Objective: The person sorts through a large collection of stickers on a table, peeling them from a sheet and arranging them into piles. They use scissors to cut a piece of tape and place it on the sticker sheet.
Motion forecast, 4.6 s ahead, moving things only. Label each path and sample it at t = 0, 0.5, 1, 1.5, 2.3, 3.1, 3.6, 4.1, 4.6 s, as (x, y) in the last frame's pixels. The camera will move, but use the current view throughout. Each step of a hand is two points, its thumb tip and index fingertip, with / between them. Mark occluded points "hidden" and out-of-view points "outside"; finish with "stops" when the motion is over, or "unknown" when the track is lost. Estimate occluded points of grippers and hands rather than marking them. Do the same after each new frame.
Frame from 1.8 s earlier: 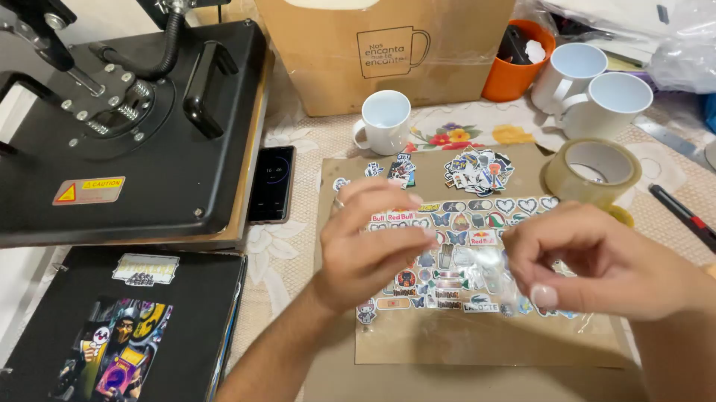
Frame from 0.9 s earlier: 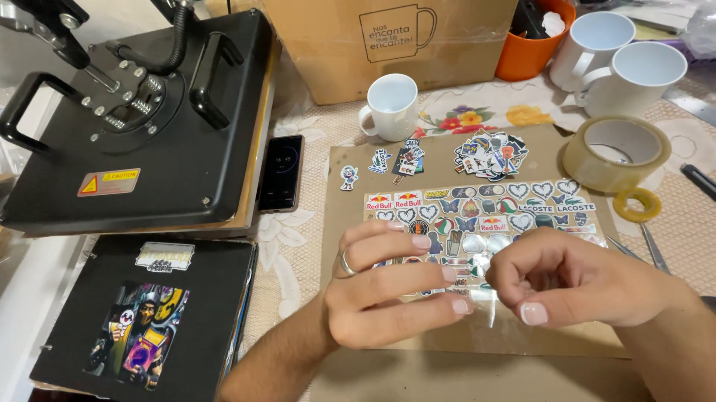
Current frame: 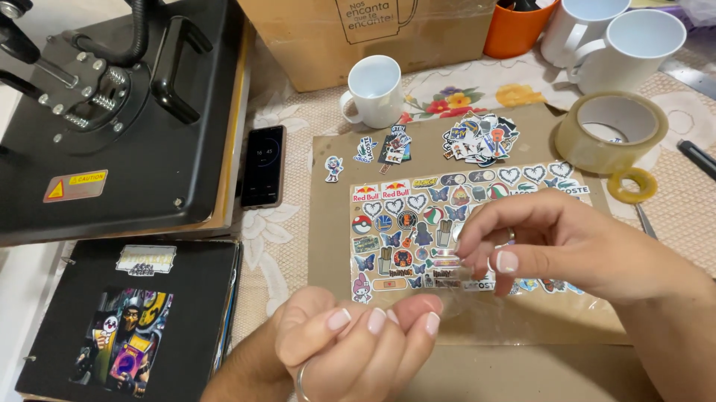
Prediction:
strip of clear tape: (447, 279) (453, 265) (455, 247) (461, 235) (462, 241) (451, 234) (452, 235) (452, 231) (453, 228)
left hand: (420, 304)/(420, 325) (431, 270)/(430, 289) (427, 252)/(430, 254) (427, 265)/(432, 259) (438, 247)/(437, 256) (430, 244)/(423, 218) (427, 239)/(433, 227) (429, 233)/(432, 220) (443, 250)/(437, 212)
right hand: (492, 262)/(462, 259) (491, 259)/(483, 255) (502, 288)/(492, 237) (497, 221)/(474, 209) (489, 233)/(487, 235) (479, 247)/(475, 228) (476, 242)/(470, 225) (479, 236)/(476, 216) (488, 226)/(480, 217)

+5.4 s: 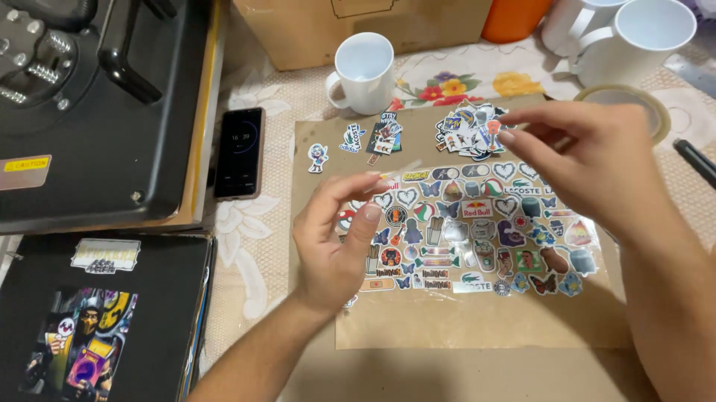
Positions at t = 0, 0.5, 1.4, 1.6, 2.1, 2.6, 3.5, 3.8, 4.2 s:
strip of clear tape: (401, 170) (340, 159) (338, 156) (336, 154) (332, 151) (331, 151) (315, 141) (261, 134) (269, 132)
small blue and yellow square sticker: hidden hidden (443, 96) (425, 108) (410, 128) stops
Lacoste crocodile sticker: hidden hidden hidden hidden hidden hidden (364, 152) (349, 127) (353, 130)
left hand: (374, 205)/(376, 180) (324, 169)/(327, 161) (322, 167)/(325, 161) (320, 166)/(324, 160) (321, 166)/(322, 157) (322, 167)/(322, 156) (315, 167)/(305, 150) (300, 170)/(261, 148) (309, 172)/(267, 148)
right hand: (503, 134)/(504, 127) (456, 118)/(454, 108) (443, 100)/(442, 87) (431, 104)/(427, 98) (465, 105)/(474, 89) (472, 87)/(483, 85) (382, 154)/(385, 159) (364, 129)/(364, 136) (420, 120)/(417, 108)

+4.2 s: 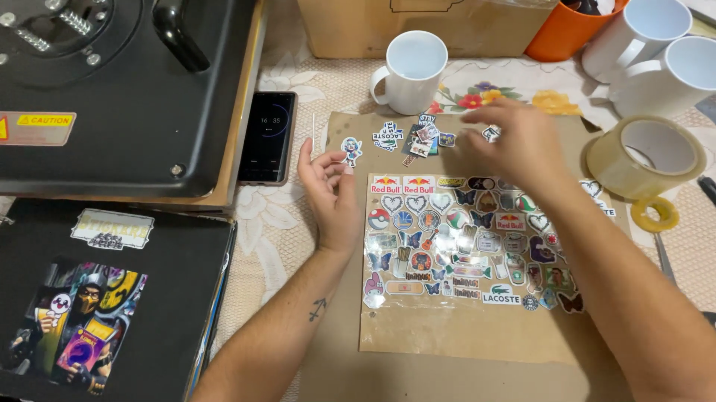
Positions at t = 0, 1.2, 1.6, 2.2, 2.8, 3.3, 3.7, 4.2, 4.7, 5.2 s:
strip of clear tape: (313, 125) (326, 119) (441, 160) hidden hidden (330, 123) (310, 126) (308, 133) (327, 127) (374, 109)
black and white script lettering sticker: hidden (527, 102) (472, 212) (453, 234) (463, 256) (482, 242) (382, 268) (349, 227) (355, 228) (355, 228)
round blue and yellow Warriors sticker: hidden (555, 107) (495, 223) hidden hidden hidden hidden hidden (461, 182) (693, 195)
small brown lettering sticker: hidden hidden hidden hidden (418, 216) (370, 177) (351, 164) (345, 162) (357, 171) (391, 177)
left hand: (349, 171)/(308, 141) (366, 171)/(321, 138) (454, 224)/(424, 170) (446, 241)/(429, 185) (417, 206)/(393, 160) (365, 173)/(321, 136) (340, 159)/(302, 137) (334, 155)/(302, 139) (347, 161)/(315, 136) (390, 163)/(359, 120)
right hand: (467, 133)/(465, 121) (559, 107)/(555, 108) (500, 223)/(499, 221) (481, 253)/(473, 241) (480, 258)/(476, 254) (503, 239)/(504, 242) (397, 259)/(399, 261) (360, 219)/(365, 217) (452, 197)/(445, 160) (665, 213)/(670, 180)

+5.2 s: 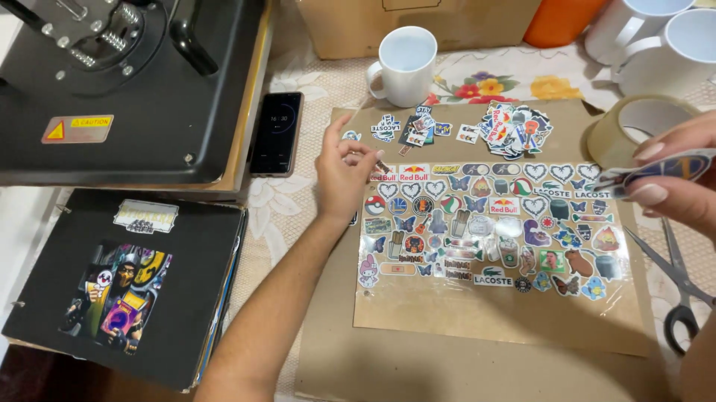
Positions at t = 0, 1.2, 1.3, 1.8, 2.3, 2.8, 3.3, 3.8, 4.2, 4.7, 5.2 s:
white ceramic mug: (407, 66) (407, 66) (407, 66) (407, 66) (401, 69) (403, 72) (406, 71) (423, 73) (434, 74) (420, 72) (373, 67)
strip of clear tape: (362, 104) hidden hidden (406, 94) hidden hidden hidden (397, 98) (383, 40) (362, 20) (288, 18)
round blue and yellow Warriors sticker: (669, 170) (523, 162) (523, 161) (520, 153) (417, 43) (419, 34) (422, 33) (455, 17) (469, 20) (464, 12) (500, 119)
left hand: (380, 154)/(351, 115) (420, 137)/(412, 100) (417, 141)/(412, 103) (427, 158)/(401, 108) (428, 154)/(409, 104) (428, 155)/(409, 107) (414, 130)/(405, 105) (403, 145)/(387, 110) (435, 114)/(380, 57) (394, 101)/(357, 35) (352, 94)/(291, 37)
right hand: (641, 189)/(648, 157) (510, 177)/(508, 165) (511, 175)/(508, 163) (504, 166)/(501, 159) (401, 77)/(413, 27) (405, 82)/(417, 21) (417, 71)/(421, 22) (451, 50)/(452, 4) (480, 51)/(465, 7) (462, 60)/(456, 3) (485, 139)/(486, 95)

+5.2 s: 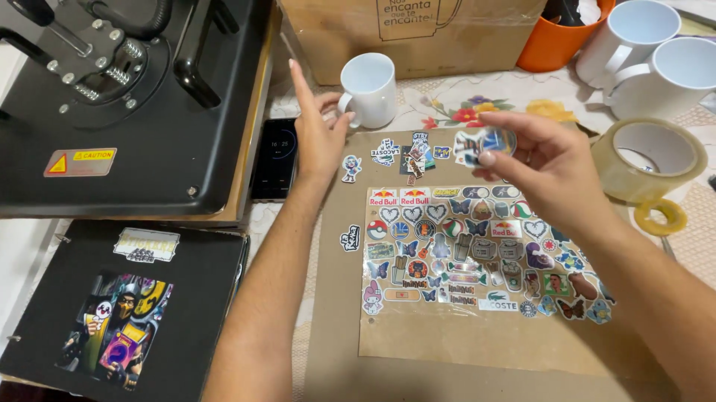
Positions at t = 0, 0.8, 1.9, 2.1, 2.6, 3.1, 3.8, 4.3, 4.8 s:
strip of clear tape: (286, 47) (411, 77) (367, 166) (315, 125) (331, 159) (347, 193) (367, 199) stops
round blue and yellow Warriors sticker: (496, 143) (510, 184) (426, 239) hidden hidden hidden hidden outside outside
red and white cartoon character sticker: (470, 147) (449, 183) (400, 243) (364, 189) (353, 173) stops
dark blue rounded sticker: hidden hidden hidden (427, 224) (451, 221) (573, 242) (672, 247) (697, 239) (697, 239)
left hand: (350, 117)/(289, 64) (443, 188)/(390, 106) (397, 259)/(354, 187) (358, 200)/(308, 143) (364, 184)/(329, 141) (351, 224)/(333, 199) (361, 230)/(351, 208) stops
right hand: (482, 161)/(482, 119) (500, 201)/(498, 179) (435, 245)/(421, 247) (445, 231)/(428, 241) (472, 228)/(458, 239) (586, 249)/(582, 277) (698, 240)/(700, 251) outside outside

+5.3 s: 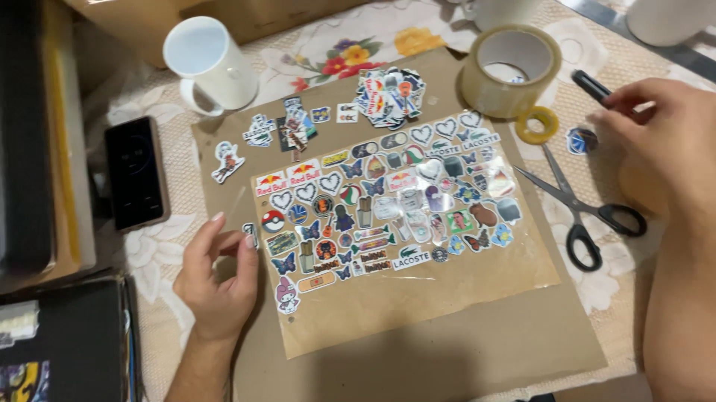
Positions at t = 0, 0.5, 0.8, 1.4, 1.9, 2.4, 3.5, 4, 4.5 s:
white sticker with black letters: (347, 113) (347, 113) (348, 114) (297, 119) (289, 129) stops
black and white script lettering sticker: (251, 234) (251, 234) (251, 234) (251, 234) (251, 234) (239, 245) (604, 154) stops
left hand: (246, 239)/(216, 218) (232, 233)/(206, 211) (233, 233)/(208, 210) (230, 232)/(178, 207) (188, 236)/(94, 234) (188, 234)/(92, 236) (214, 234)/(177, 211) stops
right hand: (593, 112)/(608, 105) (387, 120)/(380, 110) (351, 124)/(345, 100) (285, 105)/(297, 107) (247, 214)/(244, 202) (250, 244)/(242, 224) (448, 130)/(447, 111) (402, 112)/(405, 89) (413, 88)/(420, 87)

